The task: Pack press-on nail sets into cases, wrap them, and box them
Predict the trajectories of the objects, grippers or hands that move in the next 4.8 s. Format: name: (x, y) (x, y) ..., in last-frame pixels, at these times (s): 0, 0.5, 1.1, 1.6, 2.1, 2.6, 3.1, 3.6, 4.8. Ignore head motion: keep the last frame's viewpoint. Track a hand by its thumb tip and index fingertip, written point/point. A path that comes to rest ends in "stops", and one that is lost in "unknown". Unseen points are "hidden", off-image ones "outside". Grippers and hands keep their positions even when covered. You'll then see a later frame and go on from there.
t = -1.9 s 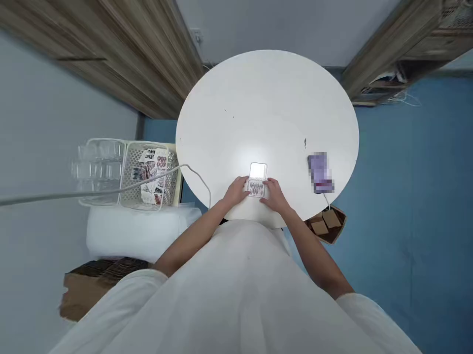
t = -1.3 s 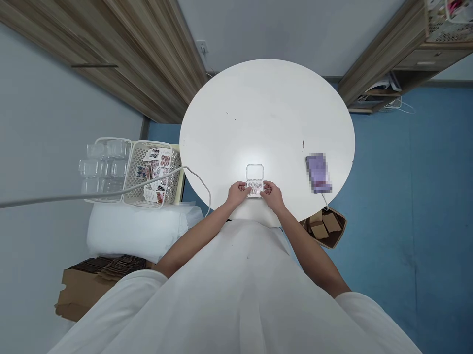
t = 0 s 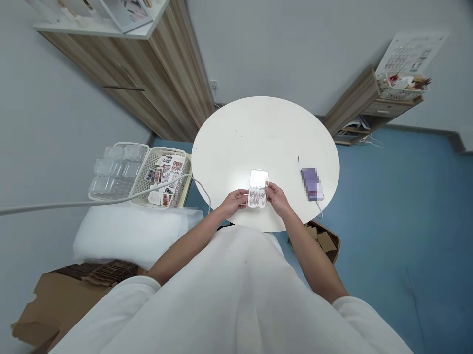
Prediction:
clear plastic case with press-on nails: (257, 195) (250, 201) (262, 202) (281, 202) (279, 202) (262, 201) (229, 188) (207, 177) (203, 170)
left hand: (250, 197)/(249, 194) (243, 200)/(245, 196) (253, 201)/(255, 196) (271, 200)/(271, 196) (276, 207)/(273, 205) (258, 206)/(257, 203) (226, 195)/(222, 186) (206, 182)/(203, 177) (203, 179)/(198, 172)
right hand: (265, 188)/(263, 183) (261, 197)/(259, 191) (272, 206)/(272, 198) (286, 208)/(288, 200) (285, 207)/(285, 199) (268, 204)/(268, 198) (234, 191)/(239, 186) (211, 185)/(216, 176) (204, 182)/(213, 169)

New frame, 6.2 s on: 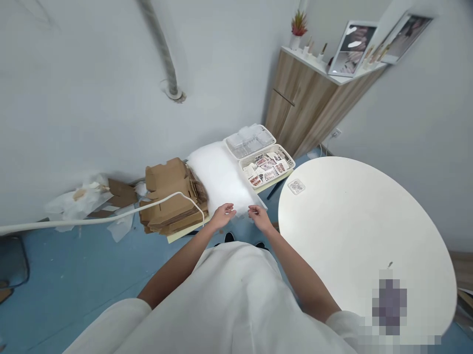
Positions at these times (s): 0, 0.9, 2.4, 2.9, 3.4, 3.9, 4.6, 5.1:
white foam wrapping sheet: hidden (218, 174) (218, 173) (216, 176) (218, 176) (217, 175) (217, 181) (242, 181)
left hand: (237, 212)/(234, 206) (230, 195)/(229, 192) (223, 189)/(223, 194) (224, 193)/(228, 192) (221, 189)/(224, 193) (218, 183)/(221, 188) (223, 197)/(221, 191) (243, 197)/(231, 189)
right hand: (249, 212)/(248, 208) (230, 196)/(238, 189) (228, 189)/(232, 184) (226, 192)/(225, 192) (227, 194)/(233, 187) (235, 188)/(243, 179) (238, 184)/(235, 182) (276, 192)/(275, 188)

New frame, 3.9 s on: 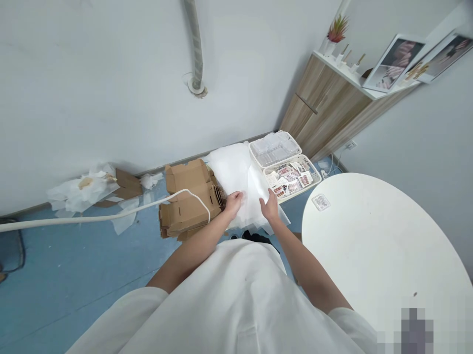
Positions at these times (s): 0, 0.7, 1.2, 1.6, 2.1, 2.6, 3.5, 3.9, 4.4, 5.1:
white foam wrapping sheet: (242, 183) (247, 188) (267, 192) (317, 240) (343, 266) (334, 255) (326, 259) stops
left hand: (244, 192)/(245, 197) (246, 206)/(244, 199) (268, 209)/(252, 197) (323, 248)/(316, 233) (365, 266)/(361, 257) (325, 261)/(325, 249) (325, 275)/(331, 272) (327, 271)/(332, 266) (327, 266)/(329, 262) (313, 206)/(312, 197)
right hand: (260, 199)/(267, 189) (267, 195)/(262, 193) (312, 211)/(308, 206) (380, 277)/(374, 271) (425, 297)/(418, 293) (366, 296)/(363, 293) (347, 299)/(345, 289) (351, 295)/(349, 285) (352, 293)/(352, 285) (317, 213)/(322, 209)

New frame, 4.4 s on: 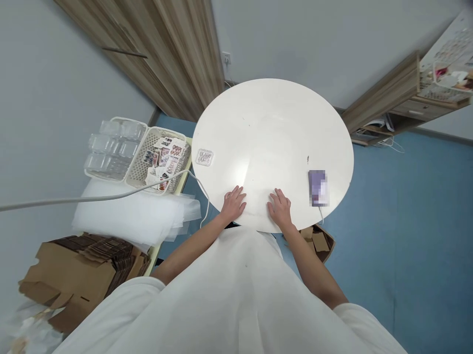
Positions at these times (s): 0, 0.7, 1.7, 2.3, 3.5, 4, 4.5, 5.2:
clear plastic case with press-on nails: (205, 157) (205, 157) (265, 191) (265, 190) (261, 196) (259, 198) hidden hidden
white foam wrapping sheet: (260, 180) (260, 182) (260, 182) (261, 181) (261, 182) (262, 184) (257, 192) (257, 185)
left hand: (244, 203)/(246, 196) (203, 166)/(199, 157) (256, 201)/(259, 192) (250, 217)/(253, 203) (241, 194)/(251, 187) (251, 207)/(256, 198) (246, 210)/(249, 205) (240, 193)/(237, 195)
right hand: (270, 202)/(269, 195) (208, 170)/(212, 160) (272, 205)/(271, 193) (263, 217)/(263, 210) (272, 204)/(272, 195) (260, 208)/(262, 201) (253, 214)/(257, 209) (266, 198)/(266, 198)

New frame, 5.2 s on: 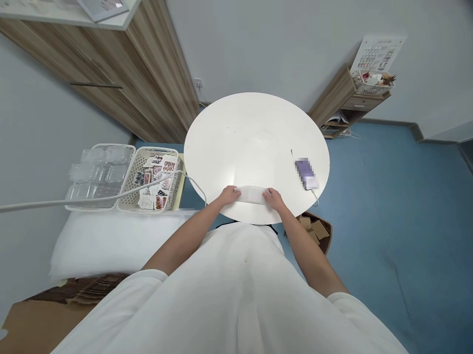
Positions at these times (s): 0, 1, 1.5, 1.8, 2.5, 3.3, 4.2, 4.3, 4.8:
white foam wrapping sheet: (252, 187) (255, 191) (253, 185) (254, 186) (254, 187) (253, 183) (254, 181) (255, 182) (265, 182)
left hand: (240, 193)/(238, 197) (252, 201)/(251, 197) (240, 189)/(234, 194) (240, 191)/(235, 193) (250, 203)/(254, 192) (238, 185)/(233, 189) (253, 196)/(254, 186) (254, 196)/(254, 186) (268, 200)/(269, 190)
right hand: (265, 194)/(264, 194) (259, 204)/(260, 198) (266, 191)/(268, 195) (268, 193)/(269, 193) (260, 204)/(259, 193) (268, 185)/(270, 189) (264, 187)/(268, 180) (265, 186)/(273, 178) (278, 189)/(280, 190)

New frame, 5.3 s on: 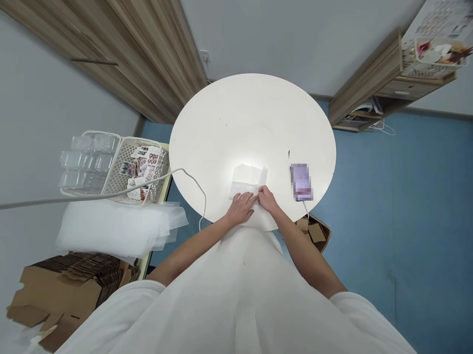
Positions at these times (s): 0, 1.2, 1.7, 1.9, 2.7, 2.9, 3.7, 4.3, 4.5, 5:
left hand: (252, 210)/(257, 198) (238, 198)/(233, 200) (248, 201)/(248, 201) (249, 201)/(250, 202) (251, 203)/(253, 192) (251, 203)/(253, 193) (250, 200)/(246, 195) (245, 193)/(246, 184) (246, 193)/(247, 185) (244, 194)/(237, 183)
right hand: (260, 195)/(259, 194) (254, 203)/(253, 186) (252, 201)/(249, 187) (253, 202)/(250, 187) (256, 200)/(253, 187) (254, 208)/(250, 189) (251, 199)/(254, 199) (251, 201)/(253, 190) (252, 204)/(254, 192) (252, 208)/(256, 193)

